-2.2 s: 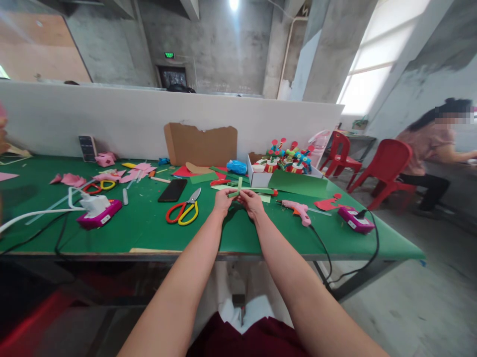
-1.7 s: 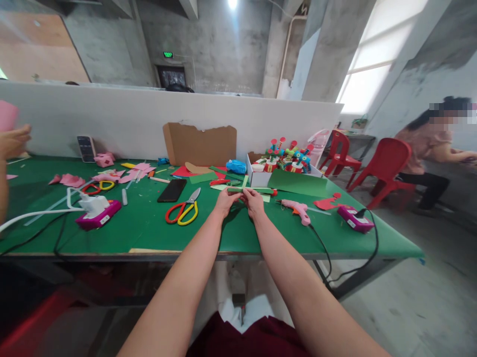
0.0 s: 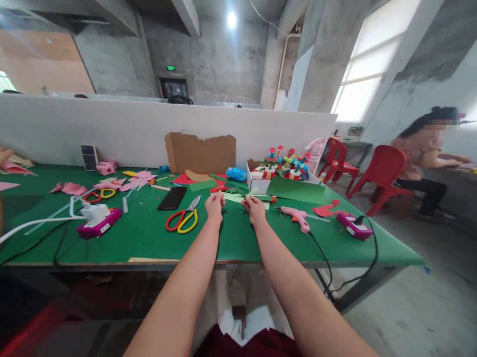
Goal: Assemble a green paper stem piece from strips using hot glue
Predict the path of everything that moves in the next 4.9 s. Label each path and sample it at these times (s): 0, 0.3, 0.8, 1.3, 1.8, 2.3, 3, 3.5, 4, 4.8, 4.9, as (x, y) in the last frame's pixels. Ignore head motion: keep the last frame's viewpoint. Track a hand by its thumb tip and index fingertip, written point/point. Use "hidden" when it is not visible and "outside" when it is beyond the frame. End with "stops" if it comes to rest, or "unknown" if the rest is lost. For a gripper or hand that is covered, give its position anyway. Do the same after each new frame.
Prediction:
folded light and dark green paper strips: (240, 199) (237, 198) (236, 196) (230, 193) (233, 193) (232, 193) (230, 194) (229, 194) (228, 194) (235, 188) (239, 187)
left hand: (225, 187)/(225, 195) (240, 194)/(236, 199) (214, 191)/(215, 192) (162, 198)/(169, 195) (182, 195)/(173, 190) (178, 194)/(171, 191) (167, 181)/(170, 187) (164, 183)/(166, 192) (165, 186)/(167, 198) (199, 182)/(200, 189) (220, 182)/(220, 186)
right hand: (241, 194)/(246, 198) (234, 199)/(240, 199) (233, 197)/(239, 197) (225, 194)/(231, 197) (229, 193)/(234, 197) (229, 194)/(234, 198) (227, 195)/(233, 199) (224, 195)/(230, 200) (224, 196)/(230, 200) (233, 188)/(238, 192) (238, 185)/(242, 189)

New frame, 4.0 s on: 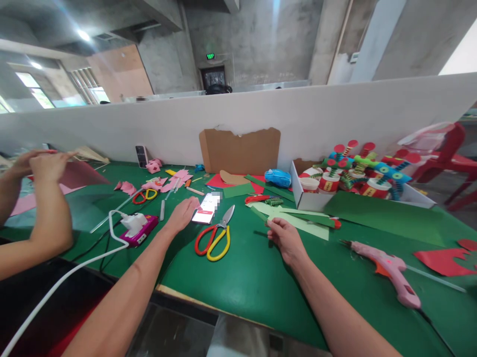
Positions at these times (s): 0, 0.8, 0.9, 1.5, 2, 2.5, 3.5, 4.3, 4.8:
folded light and dark green paper strips: (269, 216) (279, 210) (286, 209) (286, 212) (287, 210) (280, 213) (284, 217) (284, 213) (285, 217)
left hand: (196, 199)/(198, 211) (233, 199)/(234, 207) (259, 202)/(259, 206) (288, 206)/(282, 215) (285, 209)/(281, 215) (278, 210)/(277, 216) (287, 215)/(281, 221) (283, 212)/(278, 219) (289, 215)/(284, 218)
right hand: (263, 220)/(271, 224) (276, 211)/(282, 214) (284, 208)/(289, 211) (283, 211)/(288, 212) (284, 210)/(288, 211) (277, 212)/(282, 213) (282, 218)/(286, 218) (289, 212)/(287, 218) (281, 219)/(285, 222)

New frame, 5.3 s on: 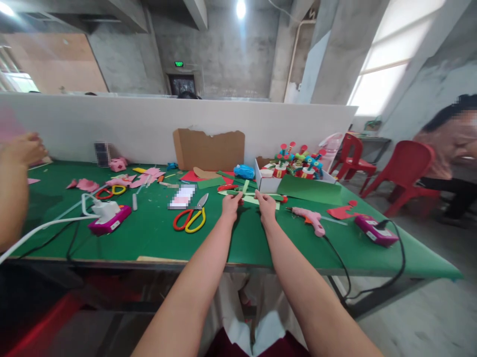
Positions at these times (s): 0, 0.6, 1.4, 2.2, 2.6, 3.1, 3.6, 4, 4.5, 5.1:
right hand: (255, 190)/(254, 197) (247, 196)/(246, 196) (245, 198)/(245, 201) (247, 197)/(248, 200) (251, 192)/(248, 199) (278, 231)/(279, 245) (337, 343)/(336, 351) (259, 182)/(255, 179) (247, 197)/(248, 198) (248, 196)/(253, 200)

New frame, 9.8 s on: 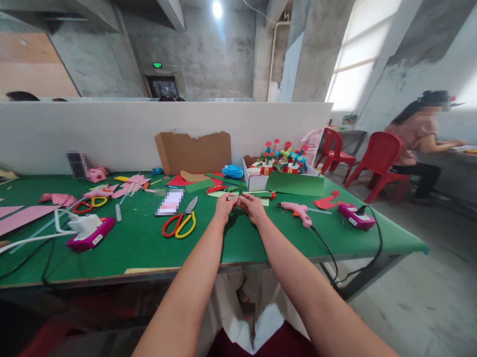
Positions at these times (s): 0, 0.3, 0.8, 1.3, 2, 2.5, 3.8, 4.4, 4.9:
folded light and dark green paper strips: (239, 196) (239, 196) (232, 187) stops
left hand: (242, 195)/(236, 197) (242, 193)/(236, 196) (233, 186)/(229, 188) (232, 188)/(230, 191) stops
right hand: (236, 195)/(241, 194) (235, 194)/(241, 195) (229, 185)/(234, 186) (230, 190)/(233, 191) (230, 188)/(232, 190) (229, 186)/(232, 189) (228, 186)/(232, 192) (227, 187)/(231, 191) (228, 190)/(234, 195)

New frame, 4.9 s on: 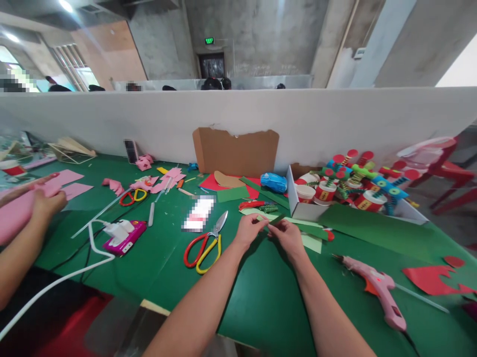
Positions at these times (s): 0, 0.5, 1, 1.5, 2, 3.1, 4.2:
left hand: (270, 220)/(268, 222) (260, 210)/(259, 214) (277, 225)/(270, 222) (272, 221)/(267, 224) (270, 219)/(265, 222) (273, 222)/(268, 224) (271, 222)/(269, 221)
right hand: (264, 223)/(271, 227) (267, 225)/(275, 229) (270, 220)/(273, 222) (269, 221)/(271, 219) (268, 223)/(271, 219) (270, 220)/(270, 221) (272, 218)/(271, 219)

